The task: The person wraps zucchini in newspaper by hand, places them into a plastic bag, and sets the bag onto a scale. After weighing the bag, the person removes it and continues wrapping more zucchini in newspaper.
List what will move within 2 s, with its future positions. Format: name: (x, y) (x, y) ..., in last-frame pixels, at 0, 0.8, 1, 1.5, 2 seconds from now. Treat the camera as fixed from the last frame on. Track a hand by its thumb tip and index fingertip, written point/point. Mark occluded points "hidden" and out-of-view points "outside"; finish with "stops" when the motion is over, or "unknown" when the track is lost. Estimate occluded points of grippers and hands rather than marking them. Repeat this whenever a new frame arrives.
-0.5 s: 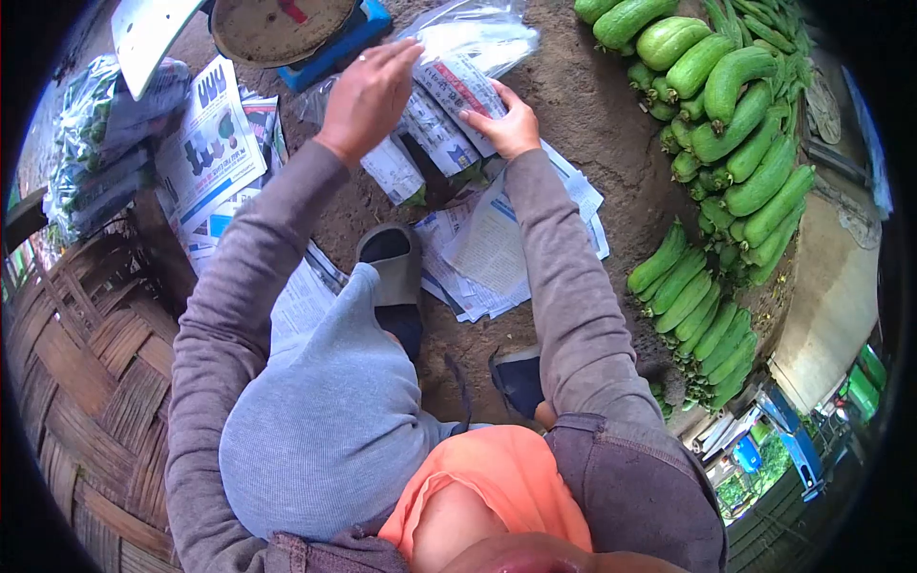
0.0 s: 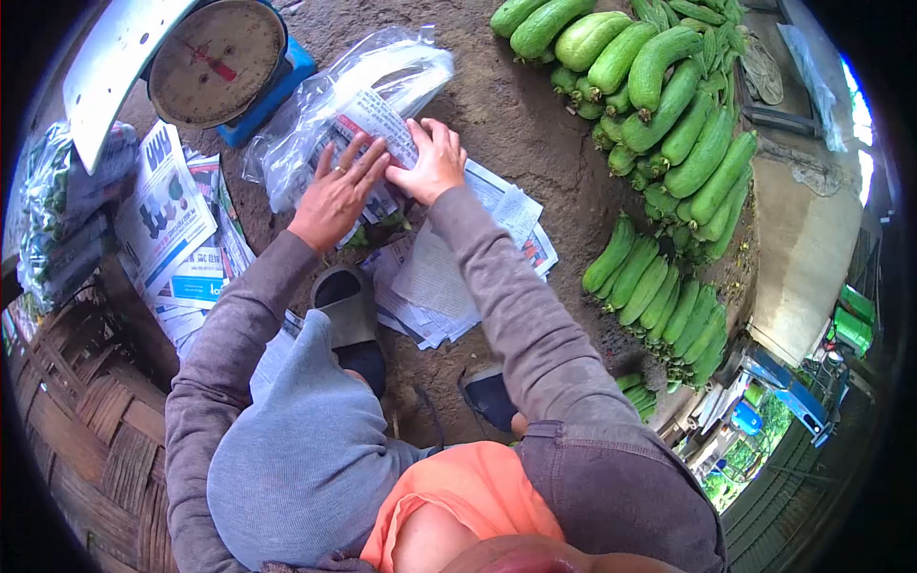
curved green zucchini: (549, 26) (548, 21) (606, 3) (527, 212) (473, 255)
left hand: (358, 184)/(383, 153) (390, 321)/(410, 310) (395, 316)/(415, 302) (403, 301)/(419, 285) (398, 309)/(412, 294)
right hand: (385, 167)/(412, 120) (557, 32)/(546, 4) (618, 9)/outside (528, 193)/(521, 158) (477, 163)/(481, 125)

